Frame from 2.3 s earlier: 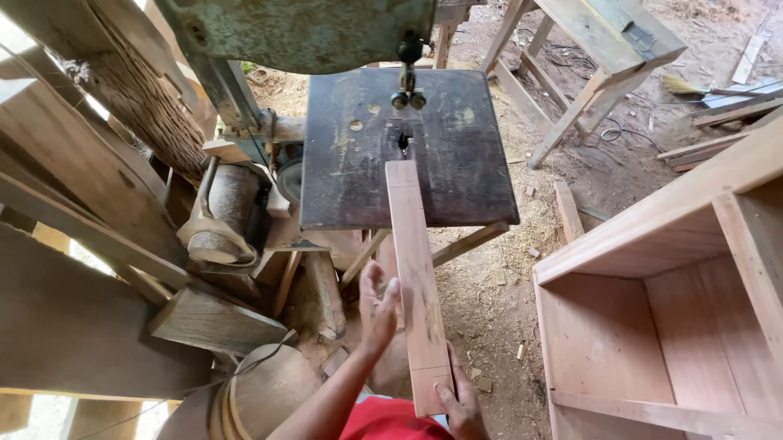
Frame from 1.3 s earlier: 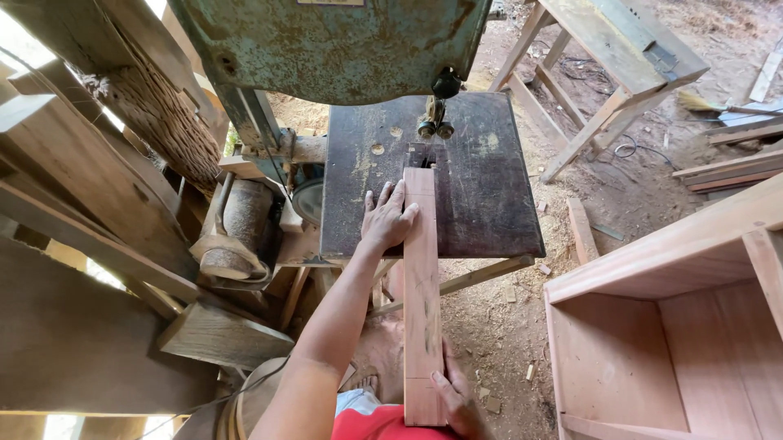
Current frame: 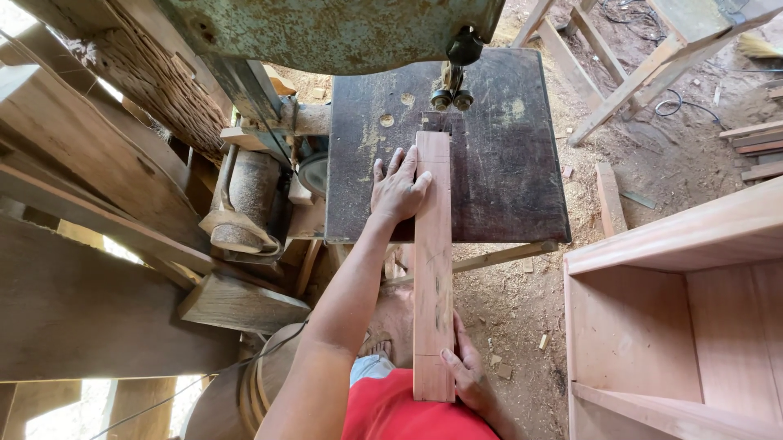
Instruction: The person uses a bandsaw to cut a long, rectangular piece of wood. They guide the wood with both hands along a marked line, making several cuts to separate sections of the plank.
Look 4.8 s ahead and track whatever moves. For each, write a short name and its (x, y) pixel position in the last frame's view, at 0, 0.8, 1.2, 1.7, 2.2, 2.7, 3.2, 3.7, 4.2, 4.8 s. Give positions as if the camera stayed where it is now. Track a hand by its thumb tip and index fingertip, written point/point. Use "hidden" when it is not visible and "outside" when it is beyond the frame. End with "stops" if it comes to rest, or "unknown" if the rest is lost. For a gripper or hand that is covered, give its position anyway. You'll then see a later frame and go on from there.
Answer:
left hand: (428, 174)/(410, 145) (427, 173)/(410, 146) (426, 173)/(410, 146) (426, 173)/(410, 146) (435, 182)/(412, 144) (433, 180)/(410, 145) (436, 187)/(409, 145) (434, 186)/(407, 145) (441, 195)/(409, 144) (439, 191)/(407, 144)
right hand: (447, 352)/(453, 310) (444, 350)/(449, 310) (444, 350)/(450, 309) (443, 347)/(450, 308) (445, 347)/(451, 307) (442, 347)/(450, 307) (442, 343)/(450, 306) (442, 342)/(449, 304) stops

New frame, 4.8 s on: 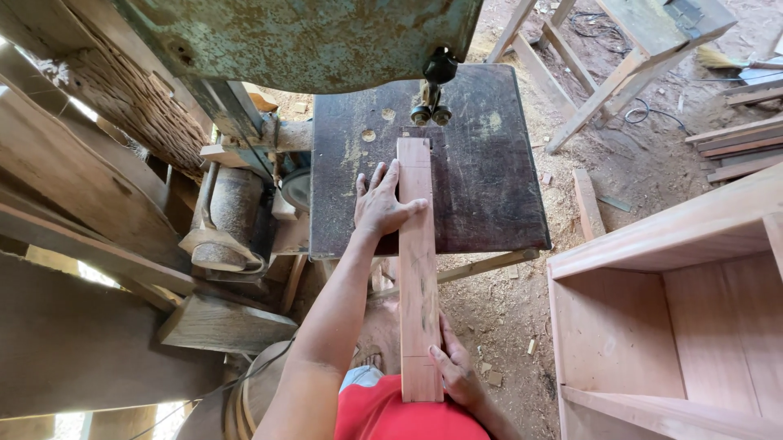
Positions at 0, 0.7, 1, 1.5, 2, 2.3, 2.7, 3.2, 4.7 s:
right hand: (435, 349)/(439, 312) (422, 384)/(435, 327) (425, 382)/(437, 327) (426, 380)/(438, 327) (430, 381)/(440, 324) (429, 380)/(439, 325) (428, 380)/(439, 325) stops

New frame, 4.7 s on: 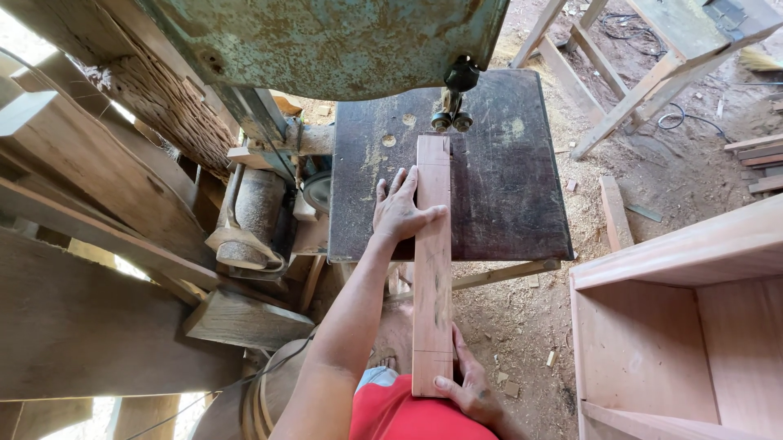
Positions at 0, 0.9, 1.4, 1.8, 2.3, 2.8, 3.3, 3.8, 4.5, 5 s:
right hand: (438, 380)/(452, 326) (442, 378)/(454, 322) (444, 376)/(456, 322) (443, 377)/(455, 322) (445, 375)/(456, 321) (445, 373)/(456, 319) (446, 370)/(457, 317) (444, 368)/(455, 317) stops

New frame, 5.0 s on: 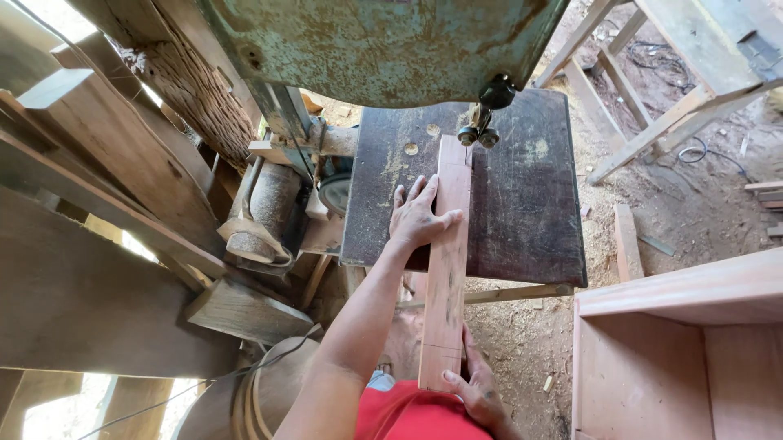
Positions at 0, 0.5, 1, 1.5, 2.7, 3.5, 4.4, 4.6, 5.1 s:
long pinkish wooden plank: (448, 262) (447, 256) (451, 265) (463, 299) (467, 290) stops
left hand: (460, 214)/(431, 174) (461, 211)/(433, 170) (464, 217)/(436, 168) (468, 254)/(447, 195) (472, 273)/(464, 205) (471, 270)/(461, 206) (470, 263)/(454, 202) (472, 263)/(445, 199) (470, 260)/(445, 199)
right hand: (447, 372)/(463, 322) (463, 339)/(463, 306) (470, 330)/(443, 315) (482, 378)/(476, 339) (484, 368)/(480, 334) (482, 369)/(479, 336) (478, 366)/(474, 331) stops

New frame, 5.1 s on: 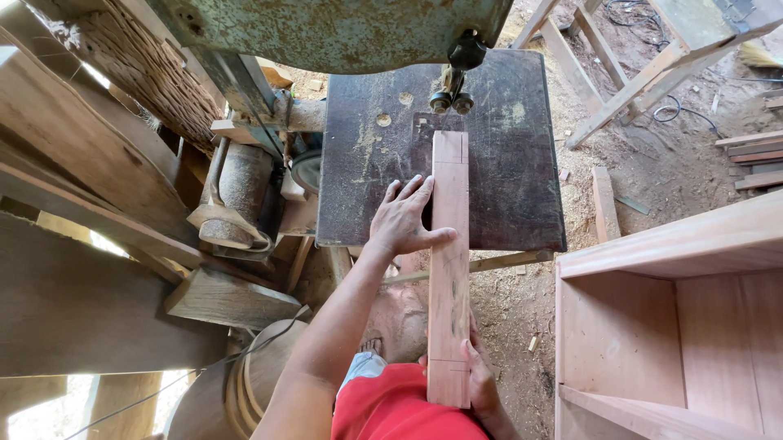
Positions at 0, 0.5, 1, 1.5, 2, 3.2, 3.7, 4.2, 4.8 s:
right hand: (467, 341)/(459, 310) (467, 339)/(462, 307) (467, 335)/(462, 304) (465, 335)/(455, 308) (464, 332)/(451, 309) (471, 325)/(464, 295) stops

